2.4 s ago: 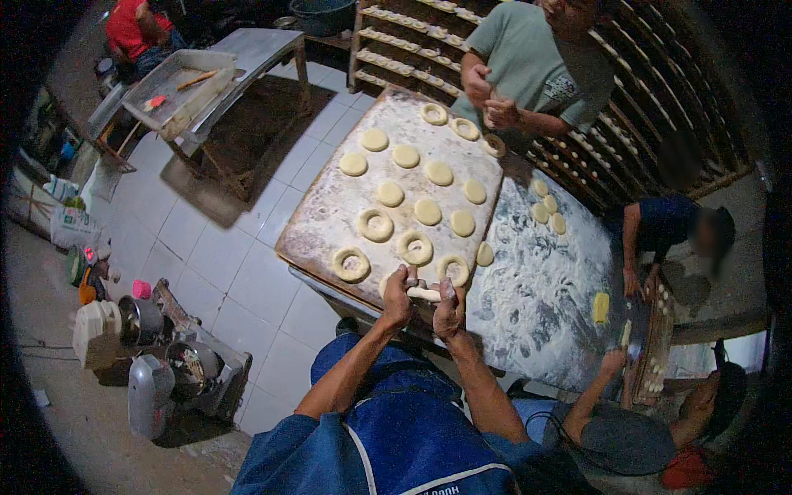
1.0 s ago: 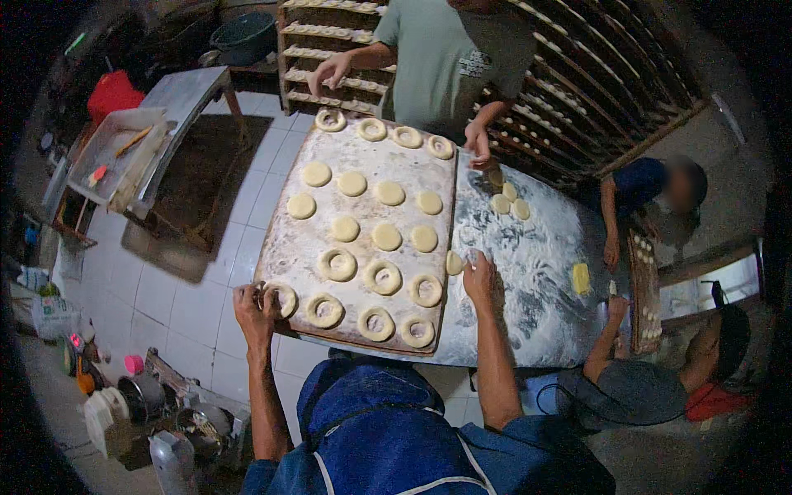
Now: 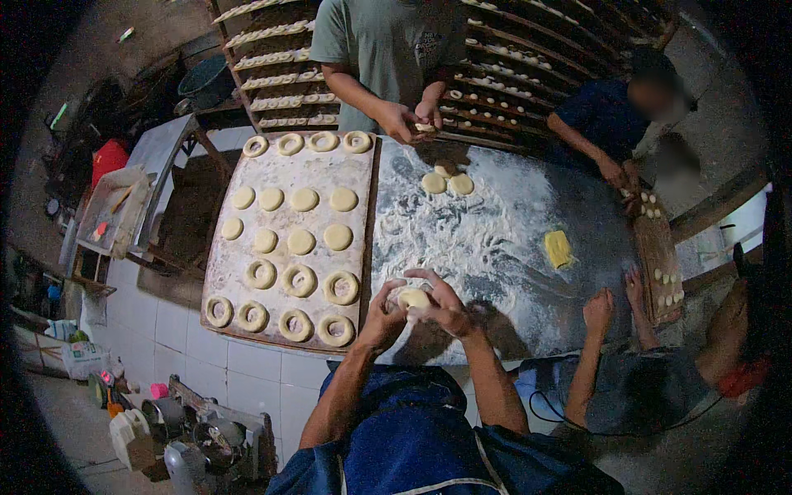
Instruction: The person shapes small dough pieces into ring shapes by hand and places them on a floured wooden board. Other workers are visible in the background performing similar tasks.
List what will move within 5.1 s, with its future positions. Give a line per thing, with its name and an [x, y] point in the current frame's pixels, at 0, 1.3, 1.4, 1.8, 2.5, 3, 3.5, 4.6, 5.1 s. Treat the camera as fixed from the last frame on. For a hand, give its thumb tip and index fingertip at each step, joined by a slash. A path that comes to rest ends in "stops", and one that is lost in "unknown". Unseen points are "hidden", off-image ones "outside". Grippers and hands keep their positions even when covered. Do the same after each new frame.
round dough piece: [415, 298] [313, 297] [302, 296] [273, 295] [221, 276] stops
round dough piece: [337, 236] [337, 236] [337, 236] [337, 236] [337, 236] [350, 236] [397, 260] [424, 293] [396, 276]
left hand: [410, 306]/[406, 288] [315, 280]/[319, 289] [293, 276]/[303, 283] [265, 279]/[273, 287] [209, 263]/[210, 272] [261, 258]/[253, 239] [310, 242]/[305, 241] [426, 304]/[421, 272] [385, 268]/[383, 264]
right hand: [425, 301]/[411, 274] [318, 275]/[320, 290] [309, 277]/[315, 295] [277, 283]/[287, 293] [229, 278]/[236, 243] [352, 241]/[358, 222] [394, 259]/[400, 247] [449, 271]/[430, 265] [415, 253]/[400, 265]

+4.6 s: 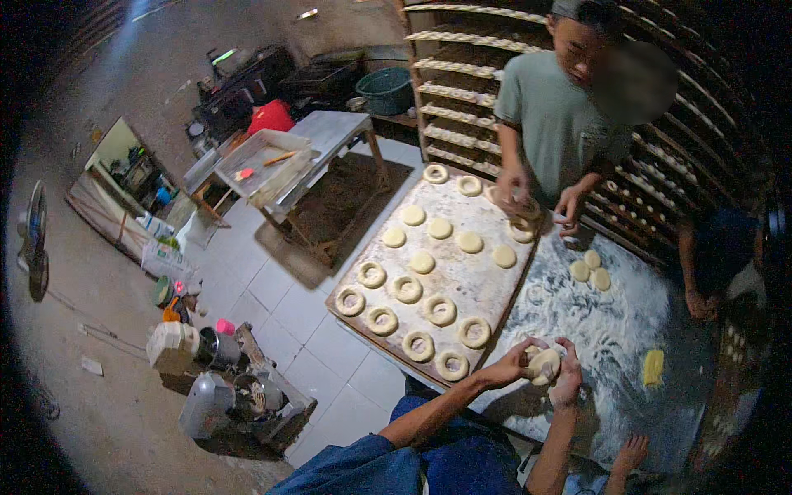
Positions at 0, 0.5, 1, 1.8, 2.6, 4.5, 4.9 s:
round dough piece: [543, 365] [523, 342] [502, 335] [463, 323] [498, 293] [491, 292] [491, 292]
round dough piece: [459, 280] [459, 280] [459, 280] [459, 280] [527, 360] [502, 358] [489, 333]
left hand: [539, 375]/[548, 347] [519, 332]/[517, 327] [490, 315]/[482, 317] [454, 299]/[455, 312] [497, 298]/[498, 280] [494, 328]/[498, 345] [480, 312]/[479, 329]
right hand: [573, 355]/[558, 344] [547, 328]/[529, 334] [521, 318]/[512, 318] [466, 313]/[464, 323] [530, 360]/[541, 356] [521, 346]/[506, 359] [492, 327]/[486, 348]

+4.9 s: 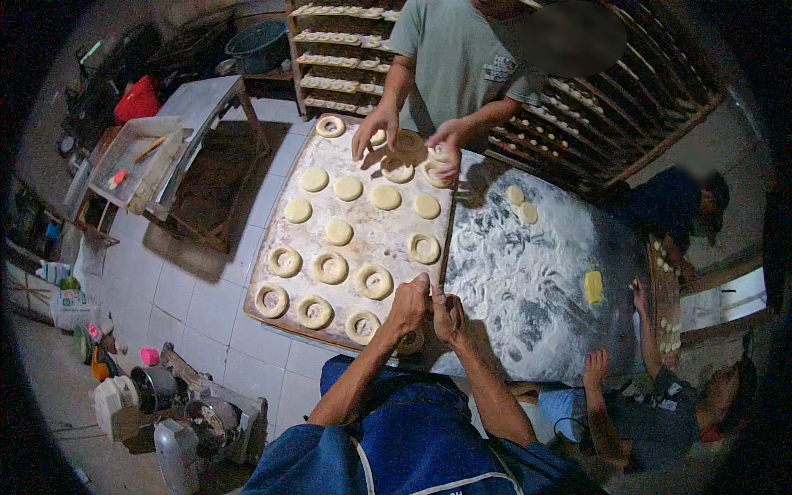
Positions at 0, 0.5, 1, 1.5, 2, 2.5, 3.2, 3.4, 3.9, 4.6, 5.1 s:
round dough piece: [431, 292] [392, 281] [379, 238] stops
round dough piece: [338, 231] [338, 231] [334, 232] [330, 233] [477, 307] [494, 315] [493, 325] [480, 312] [437, 302] [370, 285] [328, 257]
round dough piece: [297, 210] [297, 210] [297, 210] [288, 220] [450, 289] [464, 297] stops
left hand: [418, 274]/[419, 292] [379, 258]/[386, 274] [340, 231]/[330, 221] [301, 212]/[292, 210] [445, 290]/[446, 273] [489, 317]/[487, 316] [485, 328]/[488, 306] [471, 309]/[470, 300] [439, 285]/[441, 298] [359, 261]/[369, 273] [316, 234]/[325, 248]
right hand: [434, 287]/[431, 308] [401, 270]/[396, 288] [383, 260]/[407, 235] [332, 239]/[339, 227] [474, 306]/[483, 298] [489, 323]/[498, 316] [506, 312]/[491, 296] [495, 299]/[473, 303] [463, 293]/[454, 295] [393, 265]/[384, 283] [342, 245]/[340, 260]

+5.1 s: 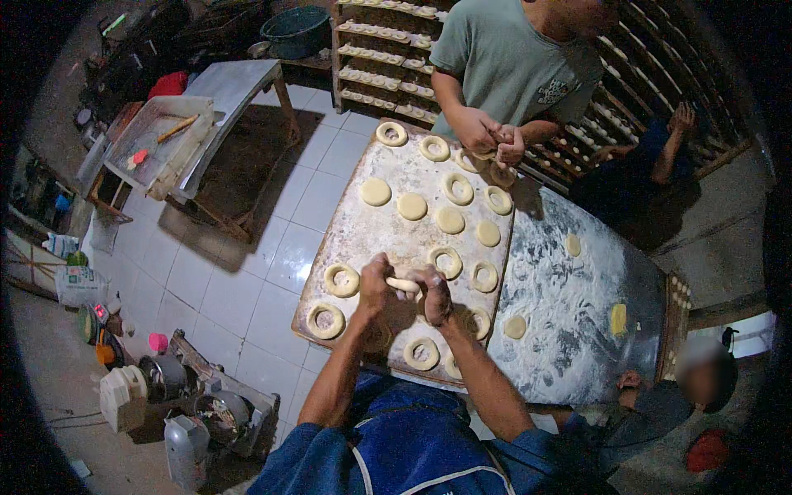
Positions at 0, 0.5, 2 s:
round dough piece: [403, 285] [408, 253] [425, 263]
round dough piece: [515, 327] hidden [514, 343]
left hand: [382, 253]/[388, 268] [396, 243]/[392, 238] [510, 338]/[507, 332]
right hand: [417, 273]/[406, 284] [489, 317]/[502, 301] [537, 328]/[515, 335]

